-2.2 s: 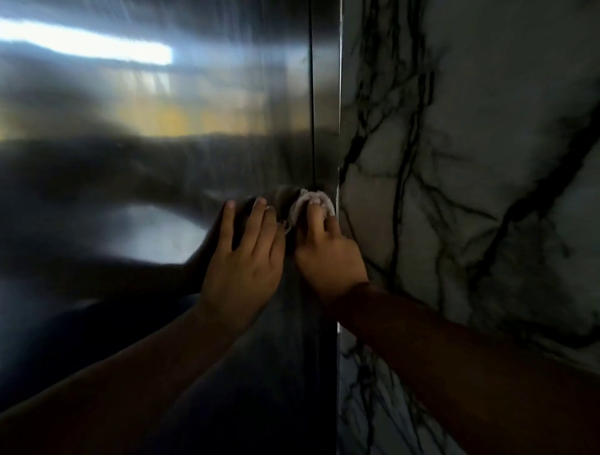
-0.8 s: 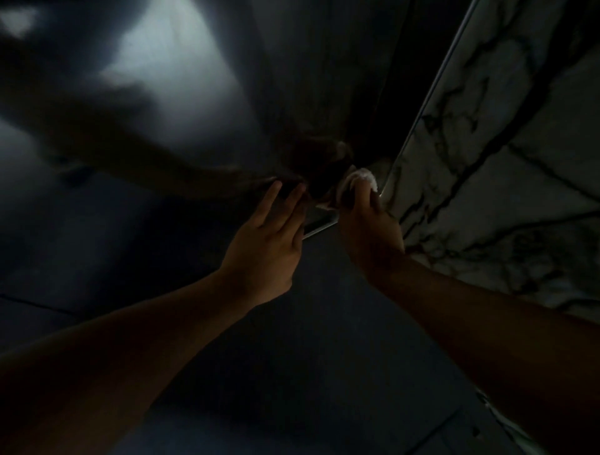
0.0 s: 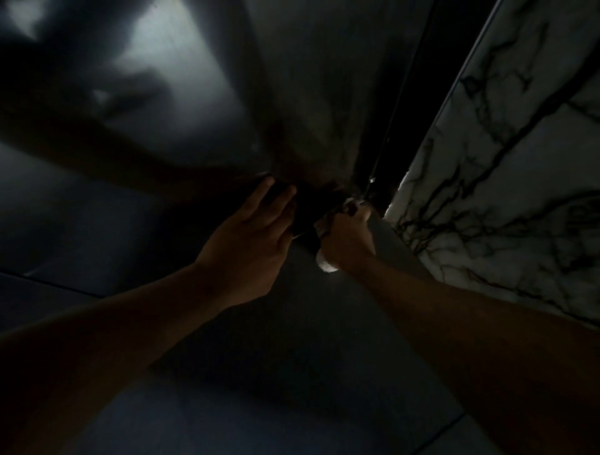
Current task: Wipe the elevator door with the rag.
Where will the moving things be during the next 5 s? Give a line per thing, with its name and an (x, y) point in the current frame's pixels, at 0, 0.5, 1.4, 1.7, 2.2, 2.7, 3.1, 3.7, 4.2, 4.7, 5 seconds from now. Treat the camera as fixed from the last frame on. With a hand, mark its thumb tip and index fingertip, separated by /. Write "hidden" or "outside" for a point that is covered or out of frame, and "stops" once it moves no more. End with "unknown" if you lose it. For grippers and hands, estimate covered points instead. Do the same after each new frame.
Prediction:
crumpled beige rag: (328, 239) (282, 288) hidden hidden hidden hidden hidden hidden hidden hidden hidden
left hand: (279, 259)/(278, 222) (254, 262)/(285, 216) unknown
right hand: (329, 231)/(339, 216) (278, 259)/(283, 243) unknown

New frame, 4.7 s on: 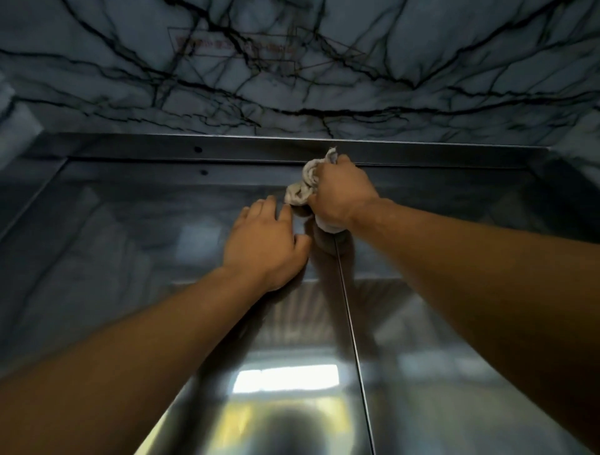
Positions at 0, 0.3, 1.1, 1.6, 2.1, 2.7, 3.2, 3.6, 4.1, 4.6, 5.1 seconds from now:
crumpled beige rag: (310, 180) (311, 196) (326, 261) (333, 314) (335, 364) outside outside outside outside hidden hidden
left hand: (302, 232)/(286, 203) (299, 262)/(287, 226) (325, 352)/(291, 312) outside/(284, 391) outside/(290, 427) outside outside unknown
right hand: (311, 194)/(317, 176) (316, 207)/(318, 192) (346, 274)/(339, 240) (360, 342)/(346, 290) (358, 412)/(357, 351) outside outside outside outside unknown

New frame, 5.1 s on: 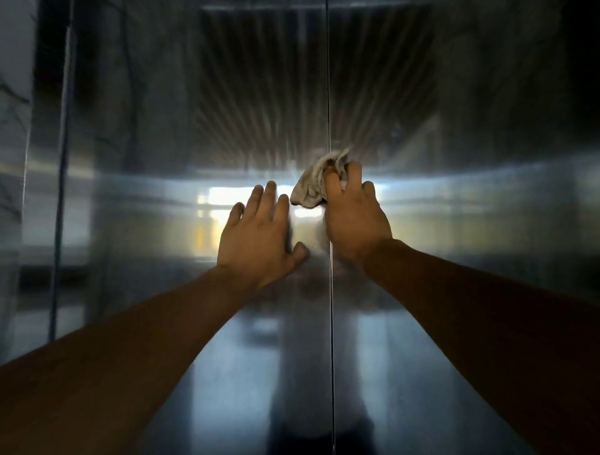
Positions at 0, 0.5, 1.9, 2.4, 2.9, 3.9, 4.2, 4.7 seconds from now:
crumpled beige rag: (316, 179) (318, 220) (331, 388) outside outside outside outside outside
left hand: (304, 250)/(282, 200) (299, 311)/(276, 247) (320, 452)/(306, 387) outside outside outside outside outside
right hand: (339, 205)/(330, 167) (335, 248)/(331, 213) (344, 431)/(335, 390) outside/(335, 451) outside outside outside outside

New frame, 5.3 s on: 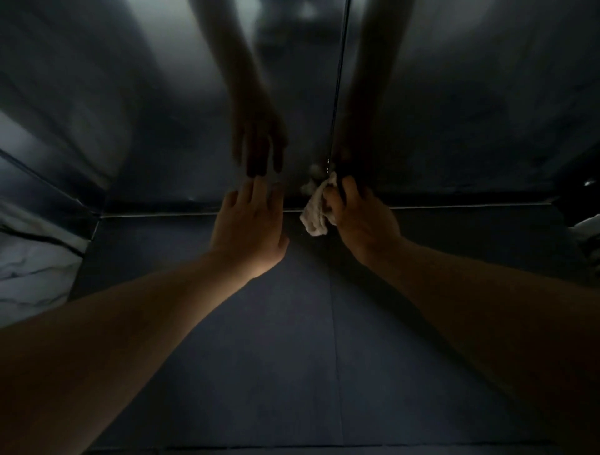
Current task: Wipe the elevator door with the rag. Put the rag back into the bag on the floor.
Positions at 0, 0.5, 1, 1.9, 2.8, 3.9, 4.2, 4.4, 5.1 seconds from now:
crumpled beige rag: (319, 206) (320, 217) (324, 181) hidden hidden hidden hidden hidden hidden
left hand: (283, 234)/(275, 186) (283, 241)/(277, 194) (291, 241)/(286, 204) unknown
right hand: (337, 217)/(330, 188) (337, 228)/(329, 198) (348, 190)/(333, 155) unknown

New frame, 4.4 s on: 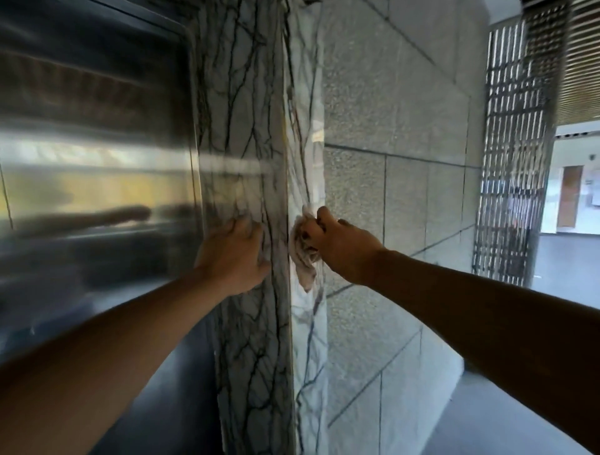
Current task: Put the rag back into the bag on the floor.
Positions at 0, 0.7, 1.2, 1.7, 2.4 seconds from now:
crumpled beige rag: (306, 249) (418, 395) outside outside outside
left hand: (270, 262)/(258, 222) (395, 383)/(383, 347) outside outside outside
right hand: (329, 247)/(307, 218) (433, 395)/(410, 365) outside outside outside

